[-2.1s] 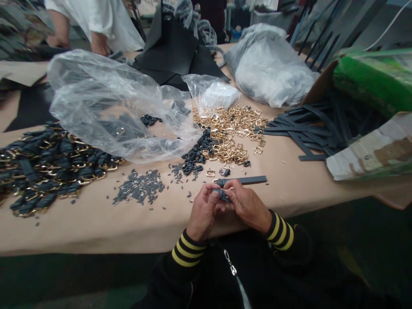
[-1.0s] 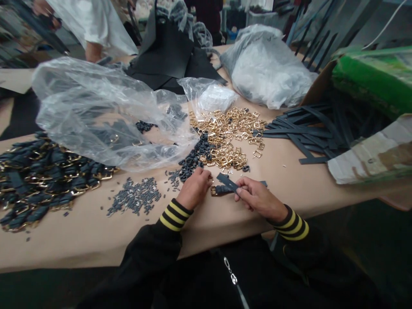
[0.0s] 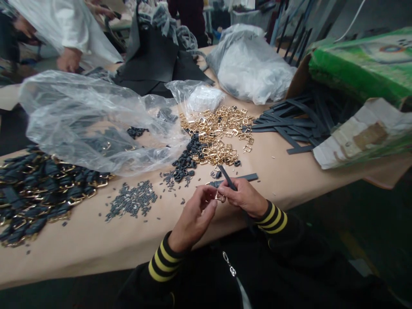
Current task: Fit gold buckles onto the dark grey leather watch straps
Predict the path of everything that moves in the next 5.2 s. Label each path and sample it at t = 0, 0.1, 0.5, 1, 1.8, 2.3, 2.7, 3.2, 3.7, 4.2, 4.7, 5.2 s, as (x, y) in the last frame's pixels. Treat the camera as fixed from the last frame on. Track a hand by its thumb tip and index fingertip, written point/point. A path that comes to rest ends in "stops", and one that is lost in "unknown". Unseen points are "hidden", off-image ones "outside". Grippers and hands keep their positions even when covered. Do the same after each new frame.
dark grey leather strap: (232, 185) (230, 188) (227, 191) (219, 193) (220, 197) (218, 197) (218, 197) (217, 197) (213, 206) (217, 214) (223, 205) (226, 196)
gold buckle: (220, 197) (215, 194) (211, 194) (209, 196) (219, 198) (215, 200) (215, 202) (216, 200) (220, 206) (213, 208) (206, 205) (200, 201)
left hand: (218, 200)/(219, 195) (217, 195)/(216, 193) (213, 194)/(211, 194) (211, 194)/(210, 193) (222, 196)/(217, 194) (214, 198)/(218, 196) (213, 198)/(216, 199) (215, 197)/(215, 198) (216, 206)/(220, 197) (216, 213)/(214, 213) (215, 205)/(209, 206) (211, 198)/(211, 207)
right hand: (217, 189)/(220, 195) (215, 190)/(219, 195) (213, 199)/(216, 206) (219, 194)/(220, 197) (221, 200)/(218, 192) (220, 200)/(215, 201) (220, 201)/(219, 201) (218, 201)/(220, 196) (217, 206)/(226, 194) (220, 212)/(223, 212) (220, 212)/(225, 215) (219, 176)/(215, 176)

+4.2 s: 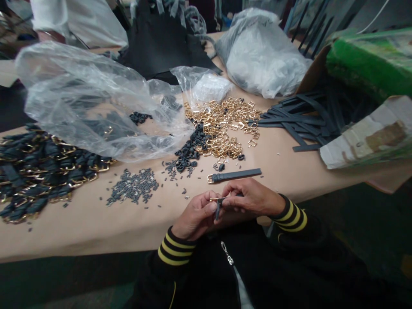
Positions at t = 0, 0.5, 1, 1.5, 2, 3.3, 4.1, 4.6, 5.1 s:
dark grey leather strap: (220, 205) (225, 197) (228, 188) (220, 179) (224, 179) (226, 181) (227, 197) (228, 198) (230, 189)
gold buckle: (216, 199) (210, 197) (206, 193) (206, 192) (206, 192) (211, 196) (210, 199) (213, 196) (215, 193)
small dark keeper loop: hidden hidden (233, 189) hidden hidden (219, 192) (227, 197) (226, 199) (221, 192)
small dark keeper loop: (221, 167) (221, 167) (218, 165) (222, 176) (222, 187) (222, 192) (230, 197) (229, 198) (224, 191)
left hand: (219, 204)/(216, 204) (217, 197)/(211, 198) (214, 189)/(212, 198) (208, 186)/(209, 193) (214, 190)/(214, 196) (223, 196)/(222, 194) (224, 197)/(221, 202) (221, 195)/(222, 204) (225, 189)/(228, 192)
right hand: (222, 204)/(225, 204) (222, 203)/(227, 207) (222, 168)/(218, 169) (222, 177)/(225, 181) (222, 189)/(225, 191) (224, 192)/(217, 194) (232, 200)/(238, 211) (230, 200)/(240, 211) (229, 195)/(231, 202)

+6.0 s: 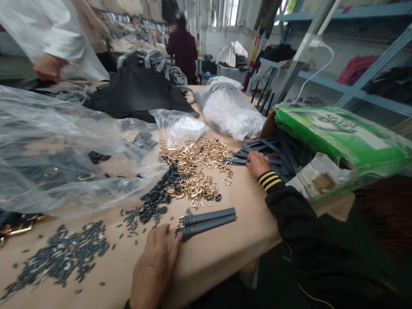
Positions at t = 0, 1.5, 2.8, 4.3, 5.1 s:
dark grey leather strap: (248, 160) (192, 259) (204, 229) (201, 234) (201, 233)
small dark keeper loop: hidden hidden (151, 215) (184, 240) (184, 238)
left hand: (181, 237)/(172, 227) (175, 252)/(175, 249) (156, 231)/(165, 225) (190, 241)/(189, 237) (185, 246)/(186, 246)
right hand: (248, 162)/(247, 160) (188, 262)/(189, 261) (202, 234)/(204, 235) (185, 242)/(190, 243) (192, 231)/(187, 253)

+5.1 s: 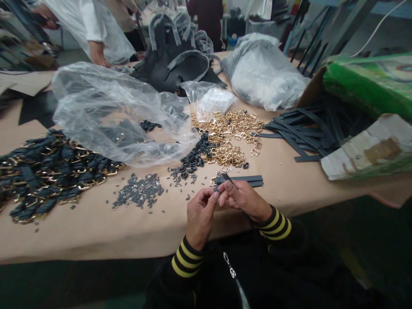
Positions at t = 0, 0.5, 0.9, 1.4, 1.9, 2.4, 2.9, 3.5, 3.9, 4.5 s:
dark grey leather strap: (232, 185) (226, 192) (225, 199) (225, 196) (235, 185) (238, 173) (242, 173) (233, 184) (227, 190) (223, 187)
gold buckle: hidden hidden hidden hidden hidden hidden (223, 162) (224, 173) (229, 191) (225, 192)
small dark keeper loop: (216, 189) (216, 194) (222, 198) (223, 196) (235, 186) hidden hidden hidden hidden hidden
left hand: (218, 194)/(218, 195) (214, 196)/(213, 196) (220, 198)/(219, 190) (219, 193)/(221, 201) (230, 179)/(229, 187) (224, 162)/(222, 172) (224, 168)/(223, 170) (225, 173)/(223, 172) (228, 186)/(226, 187) (224, 189)/(226, 190)
right hand: (224, 181)/(220, 198) (227, 193)/(228, 198) (227, 194)/(228, 202) (226, 199)/(226, 203) (237, 188)/(230, 187) (242, 176)/(242, 184) (245, 178)/(243, 181) (235, 187)/(229, 186) (232, 194)/(230, 195) (229, 193)/(226, 196)

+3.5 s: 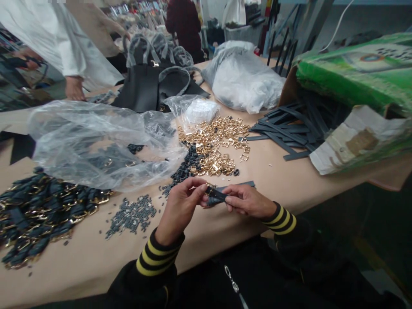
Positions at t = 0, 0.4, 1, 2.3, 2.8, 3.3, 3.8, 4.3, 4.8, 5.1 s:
dark grey leather strap: (222, 197) (214, 205) (211, 202) (215, 217) (214, 222) (216, 228) (212, 243) (221, 248) (224, 227) (224, 219)
gold buckle: (210, 188) (217, 206) (213, 207) (220, 220) (217, 229) (212, 230) (216, 236) (212, 243) (217, 227) (215, 220)
left hand: (210, 188)/(209, 186) (215, 201)/(214, 202) (211, 205)/(215, 205) (213, 214)/(222, 216) (215, 224)/(218, 218) (209, 233)/(215, 224) (212, 248)/(217, 245) (216, 254)/(216, 252) (222, 230)/(217, 232) (224, 219)/(222, 226)
right hand: (224, 199)/(219, 199) (220, 209)/(219, 209) (218, 208)/(215, 211) unknown

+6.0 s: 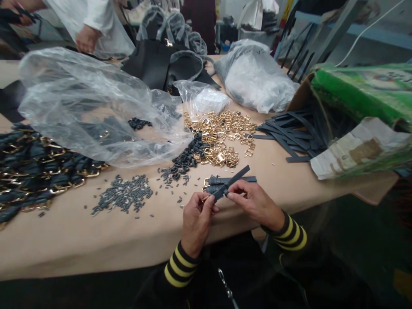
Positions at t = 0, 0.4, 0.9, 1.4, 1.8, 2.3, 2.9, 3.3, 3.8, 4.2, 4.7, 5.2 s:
dark grey leather strap: (229, 183) (228, 189) (228, 191) (231, 192) (233, 198) (231, 211) (229, 216) (228, 213) (227, 215) (229, 193) (234, 188) (243, 191)
gold buckle: (213, 206) (210, 206) (213, 212) (213, 211) (213, 211) (205, 214) (212, 217) (214, 213) hidden hidden hidden (212, 189)
dark grey leather strap: (298, 159) (298, 159) (298, 159) (298, 159) (298, 159) (298, 159) (298, 159) (298, 159) (298, 159) (298, 159) (293, 157) (234, 196)
small dark keeper loop: hidden hidden hidden hidden hidden (222, 213) (226, 217) (226, 213) (221, 203) (217, 196) (214, 188) (218, 189)
small dark keeper loop: (227, 191) (224, 199) (225, 203) (223, 206) (227, 209) (232, 212) (230, 216) (228, 213) (224, 203) (221, 195) (218, 188) (222, 189)
left hand: (215, 197)/(213, 199) (219, 205)/(217, 204) (223, 209)/(221, 212) (219, 206)/(223, 208) (225, 211)/(224, 205) (220, 211)/(219, 212) (224, 212)/(222, 217) (225, 211)/(223, 217) (227, 219)/(228, 215) (220, 194)/(221, 191) (216, 190)/(209, 181) (223, 200)/(223, 203)
right hand: (229, 193)/(230, 195) (228, 200)/(230, 201) (227, 206)/(227, 201) (225, 210)/(223, 206) (222, 214)/(220, 208) (236, 214)/(242, 217) (232, 219)/(242, 226) (228, 216)/(238, 224) (228, 221)/(230, 227) (229, 185)/(229, 184) (298, 157)/(290, 157) (226, 200)/(224, 201)

